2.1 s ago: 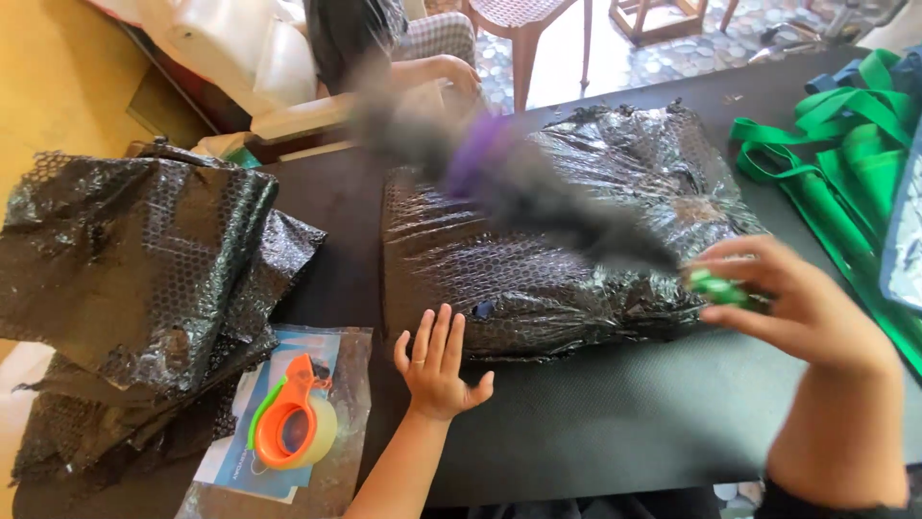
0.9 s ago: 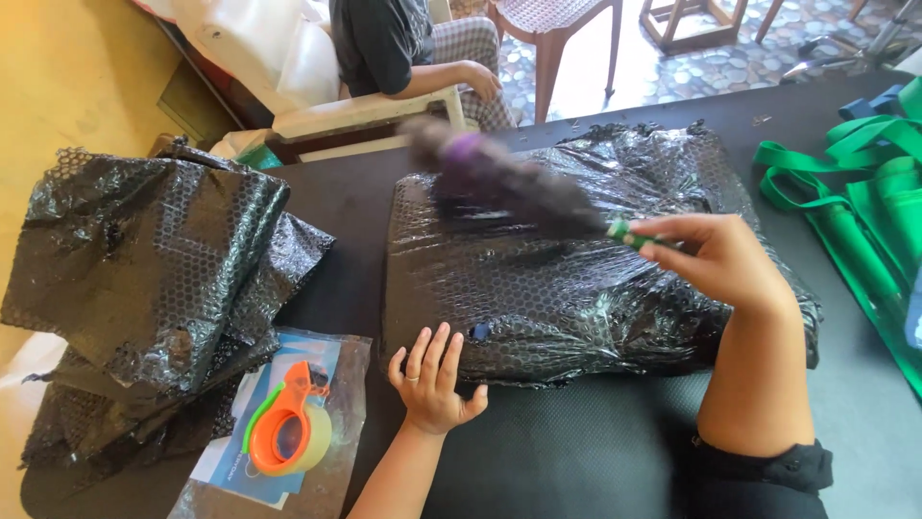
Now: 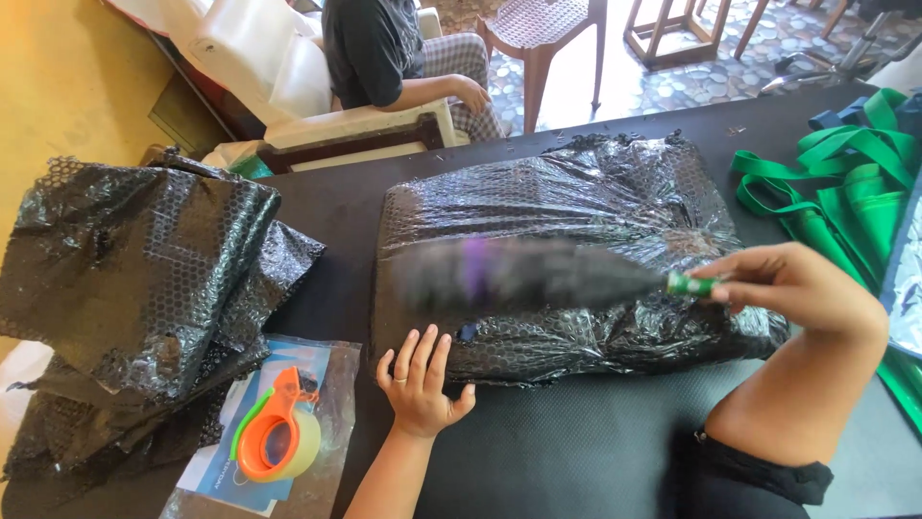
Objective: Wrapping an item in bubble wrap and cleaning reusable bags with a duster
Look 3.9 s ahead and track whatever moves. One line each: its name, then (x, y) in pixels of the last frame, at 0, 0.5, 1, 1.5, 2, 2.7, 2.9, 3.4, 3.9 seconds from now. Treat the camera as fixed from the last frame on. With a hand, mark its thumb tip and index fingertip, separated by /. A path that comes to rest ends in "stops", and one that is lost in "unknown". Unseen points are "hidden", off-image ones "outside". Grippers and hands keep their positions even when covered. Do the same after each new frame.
feather duster with green handle: (576, 277) (589, 268) (635, 195) (670, 191) (734, 224) (769, 212) (737, 231) (754, 212) (785, 212)
right hand: (717, 296)/(692, 279) (745, 298)/(721, 281) (752, 263)/(736, 244) (770, 256)/(761, 241) (841, 304)/(833, 288) (855, 301)/(851, 290) (856, 327)/(844, 309) (850, 309)/(845, 295) (844, 294)/(851, 286)

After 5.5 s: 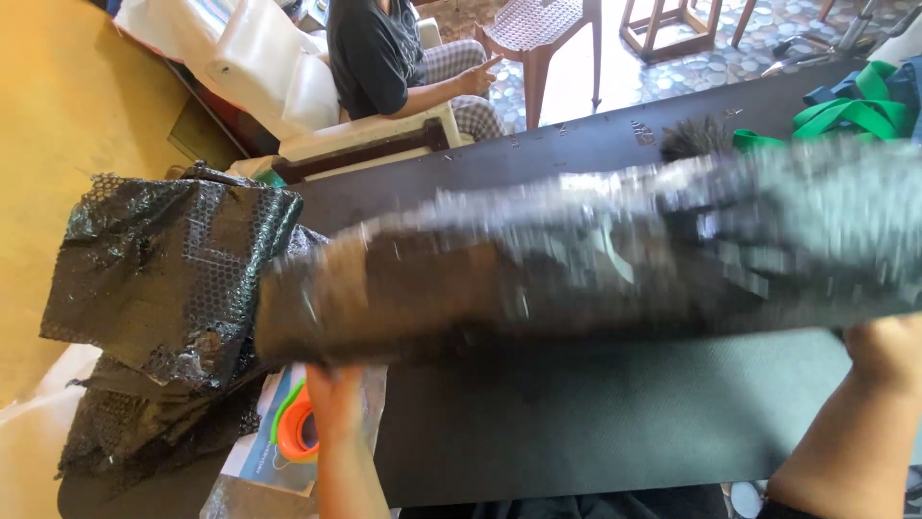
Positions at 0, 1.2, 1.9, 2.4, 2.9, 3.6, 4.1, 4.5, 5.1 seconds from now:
feather duster with green handle: (697, 138) (768, 225) (614, 193) (571, 201) (548, 264) (556, 229) (625, 317) (651, 223) (675, 190)
black bubble-wrapped package: (598, 259) (586, 282) stops
left hand: (363, 345)/(334, 316) (457, 371)/(430, 320) (525, 444)/(502, 355) (523, 434)/(506, 355) (527, 425)/(504, 354) (527, 422)/(502, 356) (522, 421)/(492, 369) (522, 419)/(496, 356) (521, 422)/(495, 357)
right hand: (842, 254)/(861, 217) (829, 290)/(840, 283) (719, 296)/(701, 239) (660, 250)/(652, 228) (666, 274)/(652, 261) (669, 262)/(661, 248) (781, 312)/(763, 295) (801, 272)/(795, 252) (794, 249)/(796, 235)

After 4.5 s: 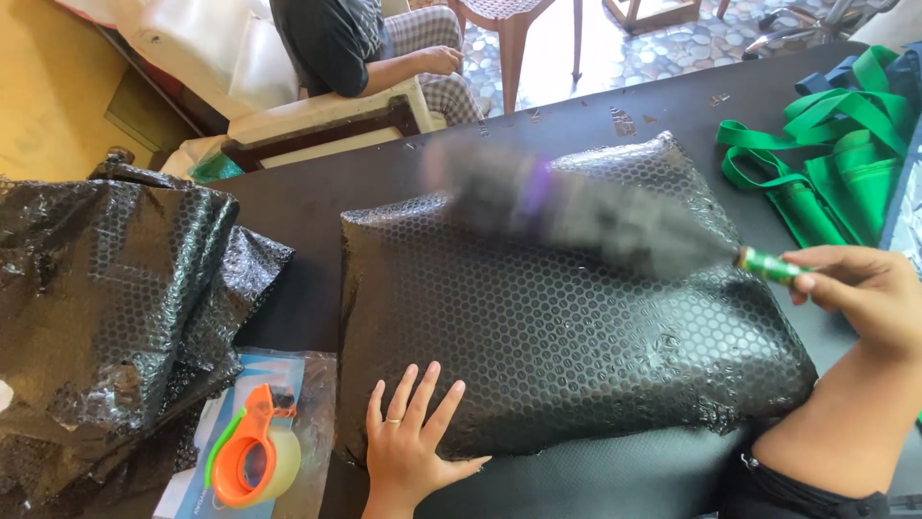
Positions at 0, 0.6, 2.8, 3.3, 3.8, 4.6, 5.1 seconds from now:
feather duster with green handle: (634, 228) (661, 192) (660, 300) (698, 253) (773, 161) (640, 218) (571, 253)
right hand: (794, 283)/(788, 260) (789, 259)/(791, 243) (826, 287)/(809, 290) unknown

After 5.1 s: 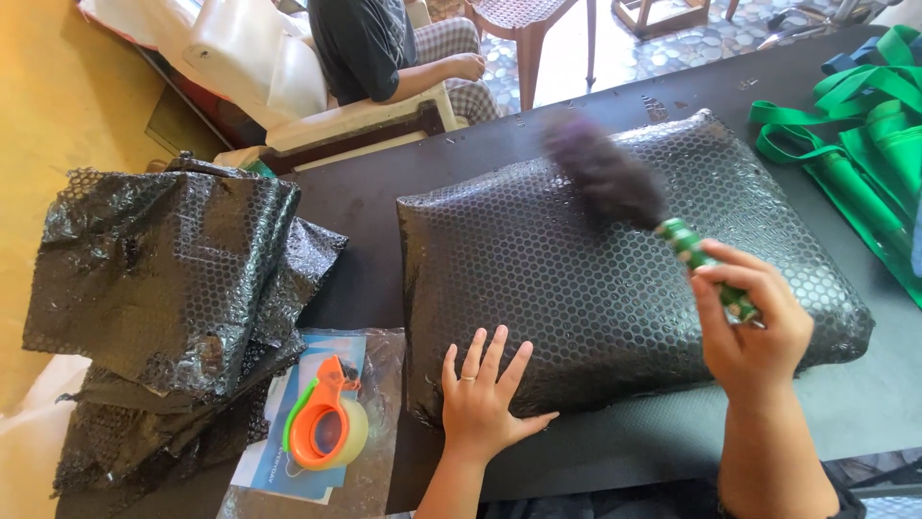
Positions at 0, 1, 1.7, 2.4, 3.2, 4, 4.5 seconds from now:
feather duster with green handle: (641, 209) (692, 199) (560, 261) (557, 306) (544, 228) (838, 154) (891, 272)
right hand: (698, 277)/(703, 277) (738, 279)/(747, 279) (717, 280)/(712, 265) (694, 284)/(688, 275) (651, 262)/(646, 253) (869, 254)/(889, 240) outside

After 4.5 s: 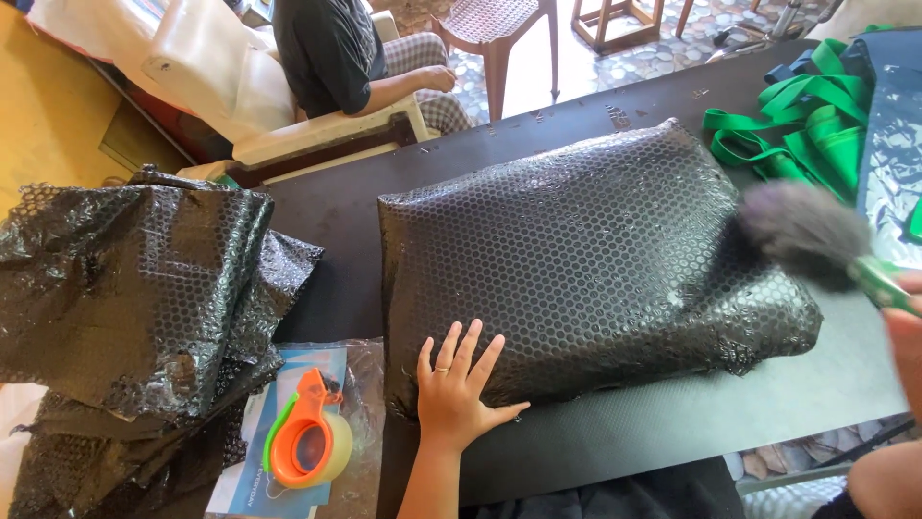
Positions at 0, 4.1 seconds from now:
feather duster with green handle: (836, 252) outside
left hand: (529, 398)/(501, 339) (379, 355)/(376, 320)
right hand: (871, 298)/(877, 285) outside

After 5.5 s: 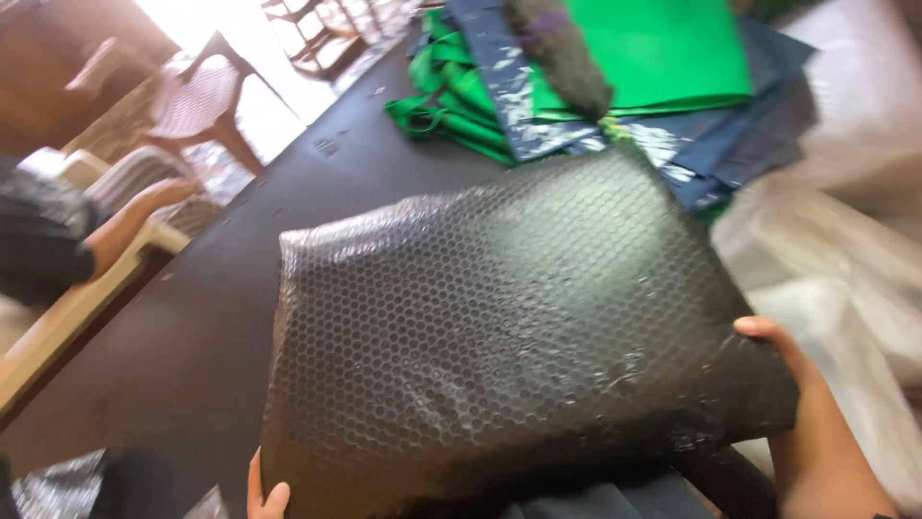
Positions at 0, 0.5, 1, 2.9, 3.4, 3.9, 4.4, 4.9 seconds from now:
black bubble-wrapped package: (511, 339) (921, 300) outside hidden hidden hidden hidden hidden
green reusable bag with handles: (468, 133) (468, 133) (468, 133) (468, 133) (546, 176) (540, 178) (549, 179) (549, 185)
left hand: (281, 485)/(269, 444) (645, 325)/(606, 237) (618, 299)/(627, 283) (564, 194)/(573, 193) (589, 189)/(578, 182) (580, 193)/(575, 192) (578, 194)/(570, 191) (568, 205)/(560, 203)
right hand: (741, 330)/(711, 343) outside outside (685, 167)/(692, 124) (614, 210)/(603, 177) (600, 200)/(586, 179) (600, 185)/(589, 162) (606, 169)/(594, 152)

